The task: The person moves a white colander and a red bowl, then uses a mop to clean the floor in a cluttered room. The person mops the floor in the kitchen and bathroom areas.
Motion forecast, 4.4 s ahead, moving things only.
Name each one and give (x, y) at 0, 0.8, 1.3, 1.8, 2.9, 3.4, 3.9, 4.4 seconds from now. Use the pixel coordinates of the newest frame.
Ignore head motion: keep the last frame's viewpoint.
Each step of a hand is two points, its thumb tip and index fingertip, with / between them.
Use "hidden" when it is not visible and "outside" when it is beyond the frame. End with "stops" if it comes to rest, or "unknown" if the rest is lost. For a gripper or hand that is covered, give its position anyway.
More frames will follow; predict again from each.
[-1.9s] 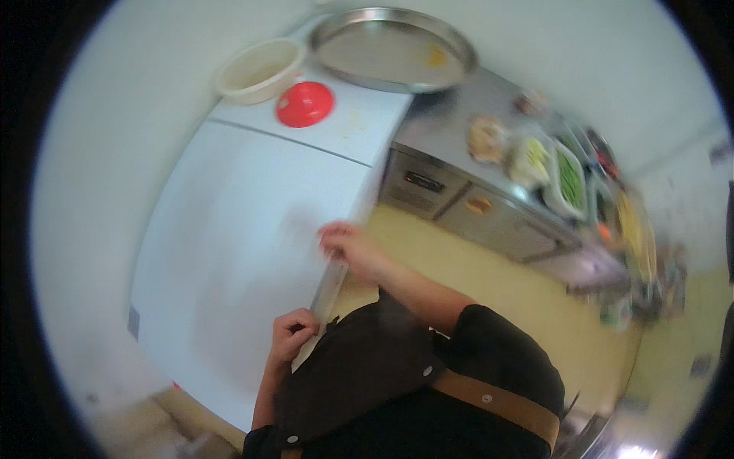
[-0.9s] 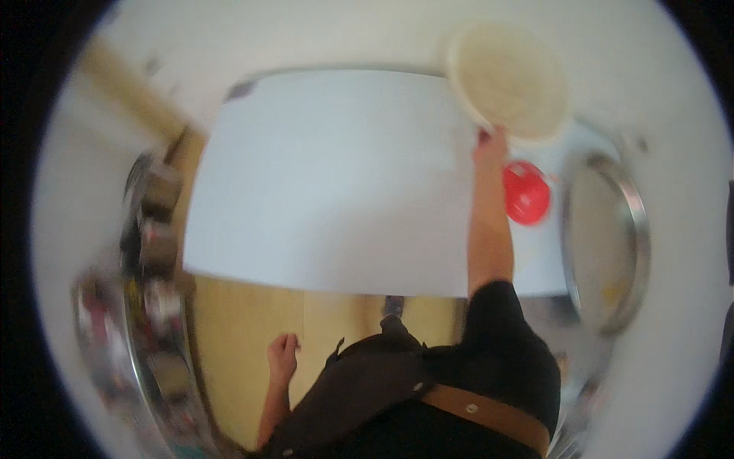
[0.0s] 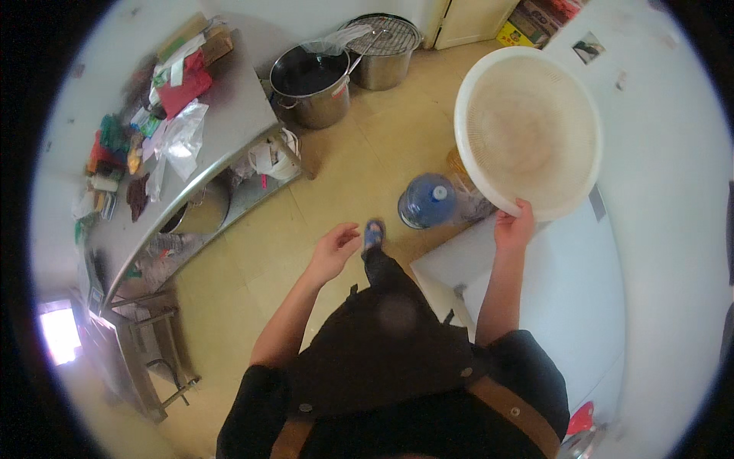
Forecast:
white plastic colander: (529, 133) (474, 9) (557, 5) (592, 34) (625, 70) (596, 45) (517, 8) (468, 19)
left hand: (358, 238)/(359, 231) (370, 23)/(372, 24) (480, 0)/(481, 3) (527, 3)/(528, 5) (601, 57)/(601, 59) (584, 52)/(581, 57) (540, 37)/(537, 38) (517, 41)/(514, 42)
right hand: (520, 201)/(520, 197) (480, 33)/(481, 36) (543, 15)/(544, 17) (583, 37)/(582, 39) (609, 61)/(608, 64) (565, 27)/(565, 29) (510, 8)/(508, 10) (466, 17)/(463, 23)

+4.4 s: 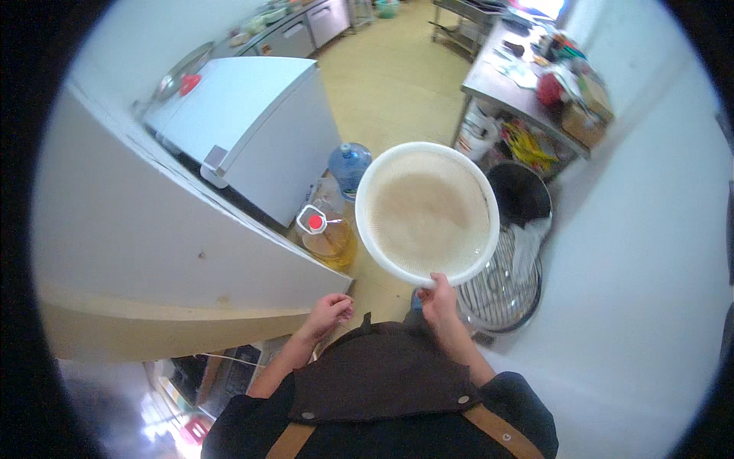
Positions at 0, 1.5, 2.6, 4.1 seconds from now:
white plastic colander: (427, 213) (391, 37) (198, 53) (210, 44)
red bowl-shaped lamp: (189, 84) (189, 84) hidden (230, 59)
left hand: (348, 299)/(352, 301) (382, 58)/(386, 63) (271, 63)/(271, 66) (335, 56)/(334, 60)
right hand: (435, 272)/(432, 270) (414, 57)/(416, 60) (218, 48)/(218, 52) (215, 55)/(212, 58)

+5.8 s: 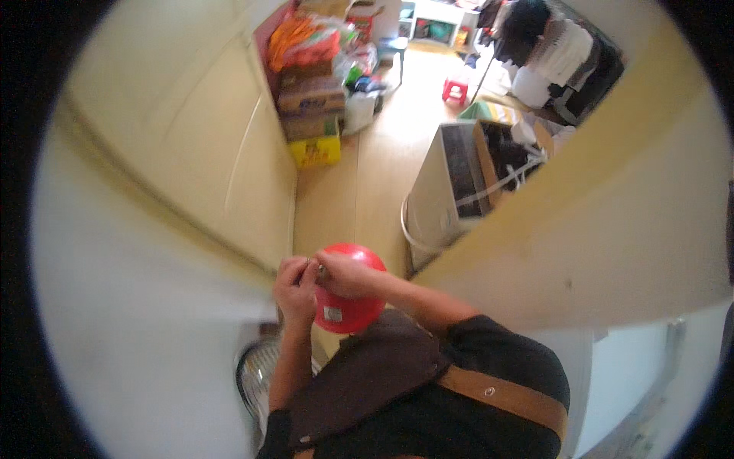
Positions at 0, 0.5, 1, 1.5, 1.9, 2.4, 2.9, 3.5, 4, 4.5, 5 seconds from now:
red bowl-shaped lamp: (347, 290) (345, 106) (404, 43) (427, 25) (432, 11) (435, 9) (430, 6) (456, 6) (477, 12) (490, 15) (510, 16)
left hand: (311, 261)/(308, 260) (339, 79)/(337, 81) (393, 45)/(395, 40) (419, 20)/(421, 22) (427, 10)/(429, 11) (432, 4)/(432, 5) outside/(425, 1) (454, 3)/(454, 4) (476, 9)/(477, 10) (490, 15)/(493, 16) (505, 15)/(509, 14)
right hand: (312, 278)/(312, 263) (336, 100)/(338, 94) (397, 39)/(402, 36) (416, 19)/(419, 19) (426, 8)/(428, 5) (454, 9)/(456, 9) (448, 8)/(448, 8) outside (525, 18)/(528, 18) (523, 25)/(526, 25) (544, 18)/(547, 20)

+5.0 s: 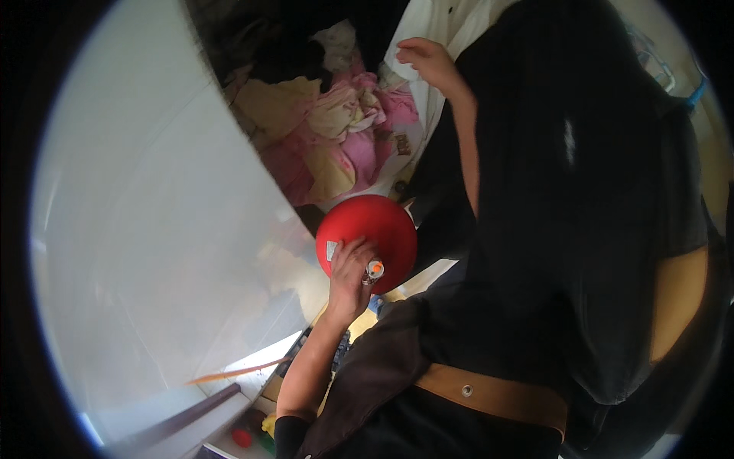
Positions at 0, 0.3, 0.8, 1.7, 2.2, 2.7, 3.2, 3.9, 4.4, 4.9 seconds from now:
red bowl-shaped lamp: (367, 243) (367, 155) (344, 178) (323, 180) (337, 117) (275, 114) (279, 120) (270, 110) stops
black charging cable: hidden (232, 24) (232, 24) (232, 24) (232, 24) (235, 52) (243, 56) (236, 67) stops
left hand: (366, 275)/(372, 254) (371, 192)/(369, 171) (362, 213)/(363, 198) (361, 214)/(357, 191) (354, 144)/(354, 122) (296, 94)/(281, 89) (287, 86)/(274, 85) (277, 80)/(266, 78) (278, 83)/(266, 80) (291, 93)/(273, 90)
right hand: (397, 53)/(394, 47) (430, 43)/(428, 40) (280, 67)/(275, 64) (276, 75)/(274, 73) (260, 48)/(256, 42) (265, 42)/(263, 44) (280, 63)/(276, 66) (270, 64)/(267, 62) (269, 70)/(268, 67) (270, 78)/(272, 73)

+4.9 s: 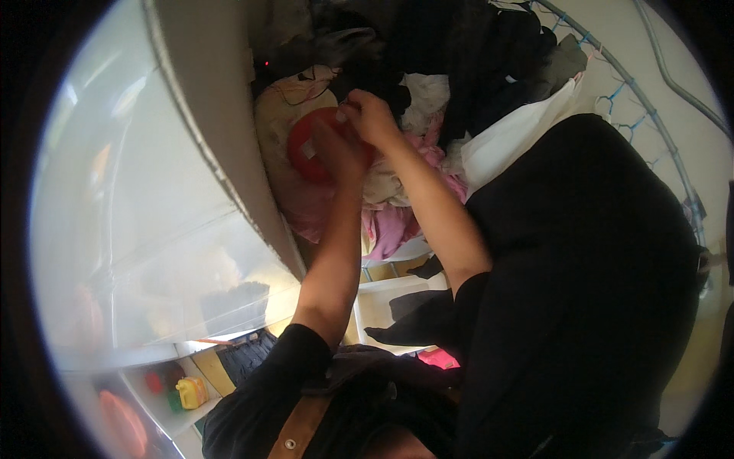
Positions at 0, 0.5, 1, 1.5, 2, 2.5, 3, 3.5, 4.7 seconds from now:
black mop with orange handle: (245, 353) (245, 353) (245, 353) (245, 353) (245, 353) (237, 360) (209, 378) (202, 369) (228, 383)
metal sink strainer: hidden hidden (148, 438) (148, 438) (148, 438) (148, 438) (151, 430) outside outside
left hand: (356, 135)/(340, 121) (351, 342)/(355, 327) (279, 450)/(278, 445) outside outside outside (157, 430)/(160, 431) outside outside
right hand: (341, 109)/(347, 103) (368, 120)/(378, 106) (323, 235)/(328, 228) (264, 336)/(268, 333) (133, 268)/(140, 242) (118, 291)/(123, 298) (59, 285)/(67, 298) (152, 436)/(159, 441) (184, 398)/(196, 405)

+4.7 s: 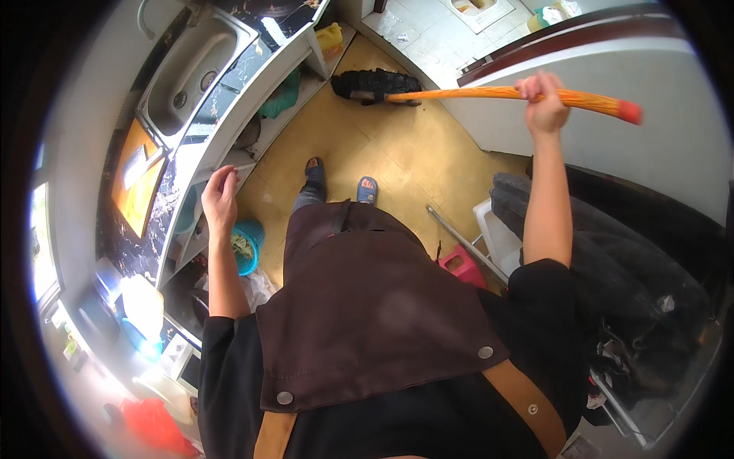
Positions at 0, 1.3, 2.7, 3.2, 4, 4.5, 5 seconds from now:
black mop with orange handle: (377, 88) (378, 41) hidden hidden hidden hidden outside
left hand: (232, 173)/(233, 166) (264, 91)/(267, 89) (351, 3)/(351, 6) outside outside unknown

